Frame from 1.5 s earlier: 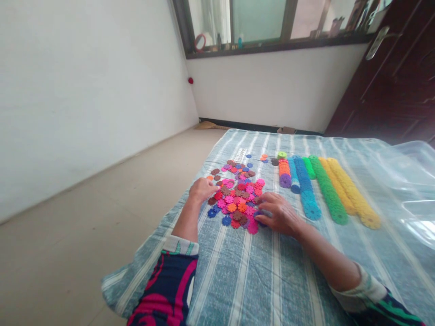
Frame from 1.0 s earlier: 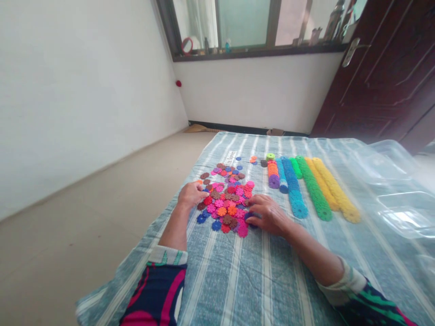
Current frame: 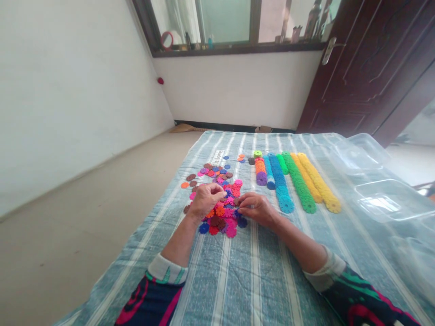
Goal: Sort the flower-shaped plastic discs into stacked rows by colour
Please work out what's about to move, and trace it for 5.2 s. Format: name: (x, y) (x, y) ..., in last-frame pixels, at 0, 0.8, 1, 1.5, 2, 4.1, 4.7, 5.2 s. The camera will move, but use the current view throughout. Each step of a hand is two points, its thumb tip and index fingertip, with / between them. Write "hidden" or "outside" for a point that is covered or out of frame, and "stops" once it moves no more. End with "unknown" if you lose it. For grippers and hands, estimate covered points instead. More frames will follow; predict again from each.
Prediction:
dark blue flower disc: (236, 209) (240, 202) (244, 197) (271, 184) (271, 185) hidden hidden hidden
dark blue flower disc: (242, 223) (242, 223) (242, 223) (242, 223) (242, 223) (262, 193) (272, 185) (272, 187)
left hand: (225, 192)/(223, 196) (239, 200)/(237, 202) (240, 201)/(239, 202) (233, 195)/(232, 199) (228, 193)/(227, 196) (227, 199)/(227, 200) stops
right hand: (237, 210)/(238, 213) (241, 199)/(240, 202) (243, 196)/(243, 199) (271, 183)/(271, 187) (270, 184)/(270, 184) (264, 192)/(263, 195) (275, 184)/(274, 187) (266, 189)/(264, 187)

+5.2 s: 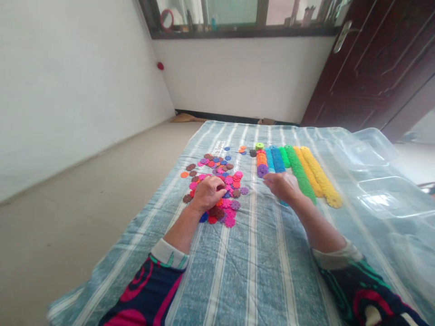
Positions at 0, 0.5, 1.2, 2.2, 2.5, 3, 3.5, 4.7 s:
dark blue flower disc: hidden hidden (239, 199) (262, 183) (272, 181) stops
left hand: (224, 190)/(224, 190) (219, 186)/(221, 189) (227, 196)/(226, 195) (235, 193)/(233, 196) (225, 188)/(225, 191) (224, 188)/(222, 191) (216, 182)/(216, 186) (209, 180)/(210, 185)
right hand: (266, 182)/(264, 180) (243, 200)/(238, 198) (244, 199)/(242, 202) (263, 181)/(263, 185) (273, 178)/(273, 181) (274, 179)/(273, 183) (238, 200)/(240, 207) (202, 214)/(205, 217)

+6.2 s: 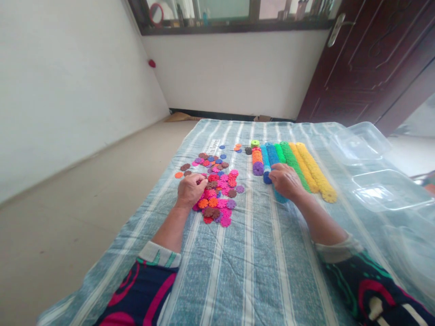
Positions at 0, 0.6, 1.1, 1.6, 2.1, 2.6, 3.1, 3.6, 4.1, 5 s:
dark blue flower disc: hidden hidden hidden (188, 209) (215, 199) (242, 189) (268, 179) (268, 179) (269, 182) (264, 186)
left hand: (205, 180)/(206, 184) (208, 181)/(207, 186) (207, 188)/(206, 187) (194, 179)/(195, 183) (186, 178)/(189, 181) stops
right hand: (272, 175)/(271, 182) (247, 189)/(249, 196) (235, 206)/(238, 212) (222, 217)/(224, 224) (190, 216)/(190, 216) (185, 212)/(187, 215) (269, 172)/(266, 177) (271, 176)/(269, 182) (271, 177)/(269, 181) (181, 217)/(184, 217)

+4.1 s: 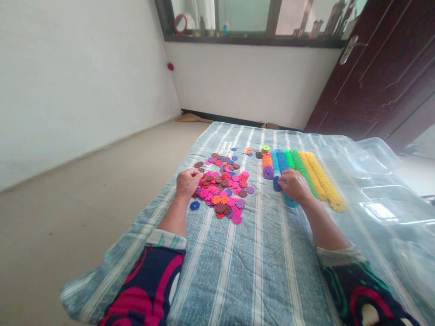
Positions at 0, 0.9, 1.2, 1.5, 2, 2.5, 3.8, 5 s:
dark blue flower disc: (195, 206) (195, 207) (236, 195) (273, 185) (278, 185) (278, 187) (278, 187) hidden
right hand: (281, 181)/(278, 184) (194, 209)/(196, 210) (214, 194)/(213, 201) (272, 182)/(271, 185) (280, 184)/(277, 185) (240, 200)/(238, 198) (212, 210)/(213, 205) (281, 181)/(279, 185)

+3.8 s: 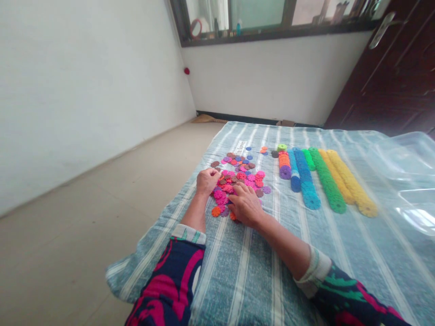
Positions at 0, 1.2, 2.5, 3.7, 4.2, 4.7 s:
dark blue flower disc: hidden (243, 190) (243, 190) (265, 191) (295, 185) (295, 186)
left hand: (219, 174)/(220, 177) (218, 172)/(218, 175) (236, 177)/(237, 180) (268, 188)/(266, 192) (255, 182)/(255, 187) (255, 184)/(255, 188)
right hand: (228, 207)/(229, 202) (299, 179)/(296, 184) (289, 187)/(285, 184) (266, 190)/(264, 192) (299, 183)/(297, 188) (296, 183)/(297, 185)

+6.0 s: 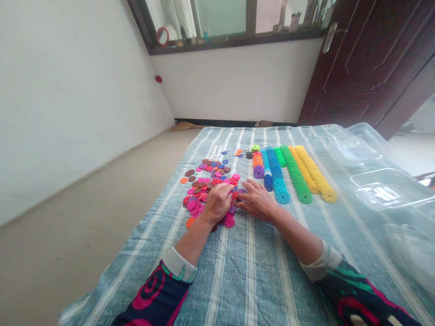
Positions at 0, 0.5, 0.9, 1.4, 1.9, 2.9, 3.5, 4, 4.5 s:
dark blue flower disc: (235, 189) (235, 189) (235, 189) (240, 188) (265, 183) (267, 186) stops
left hand: (231, 193)/(236, 189) (231, 194)/(237, 188) (231, 194)/(235, 187) (234, 196)/(241, 190) (233, 194)/(237, 187) (227, 189)/(230, 191) (224, 191)/(222, 195) (228, 188)/(229, 183) (223, 183)/(225, 185)
right hand: (237, 205)/(236, 199) (235, 205)/(239, 200) (235, 204)/(238, 208) (242, 194)/(242, 195) (265, 179)/(265, 184) (266, 188)/(264, 191) (247, 194)/(250, 199) (245, 196)/(247, 202) (245, 196)/(247, 202)

